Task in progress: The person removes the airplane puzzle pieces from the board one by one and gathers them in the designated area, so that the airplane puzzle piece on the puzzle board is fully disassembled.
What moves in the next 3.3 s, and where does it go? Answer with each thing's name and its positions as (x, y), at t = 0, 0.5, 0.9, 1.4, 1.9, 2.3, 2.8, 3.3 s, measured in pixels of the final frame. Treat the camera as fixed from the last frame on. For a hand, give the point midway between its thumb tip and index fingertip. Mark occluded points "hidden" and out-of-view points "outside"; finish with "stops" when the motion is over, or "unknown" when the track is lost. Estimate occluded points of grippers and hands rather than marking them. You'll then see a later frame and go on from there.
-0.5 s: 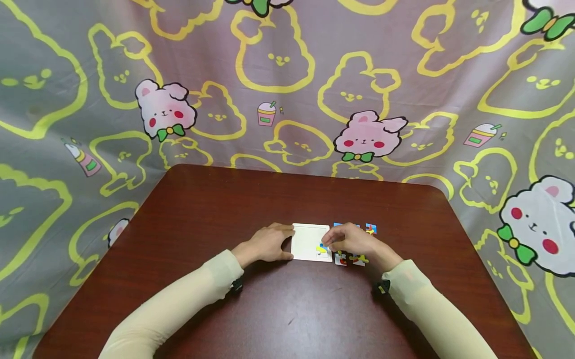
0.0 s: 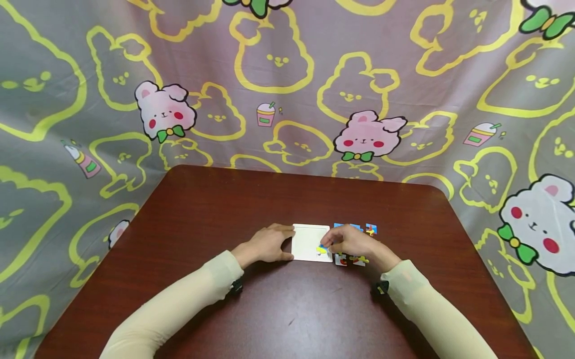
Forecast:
yellow, blue and white corner puzzle piece: (322, 249) (321, 249) (321, 249) (325, 248) (343, 250) (356, 253) (369, 255) (376, 257)
right hand: (325, 249) (324, 247) (323, 247) (327, 246) (345, 246) (358, 247) (370, 248) (377, 253)

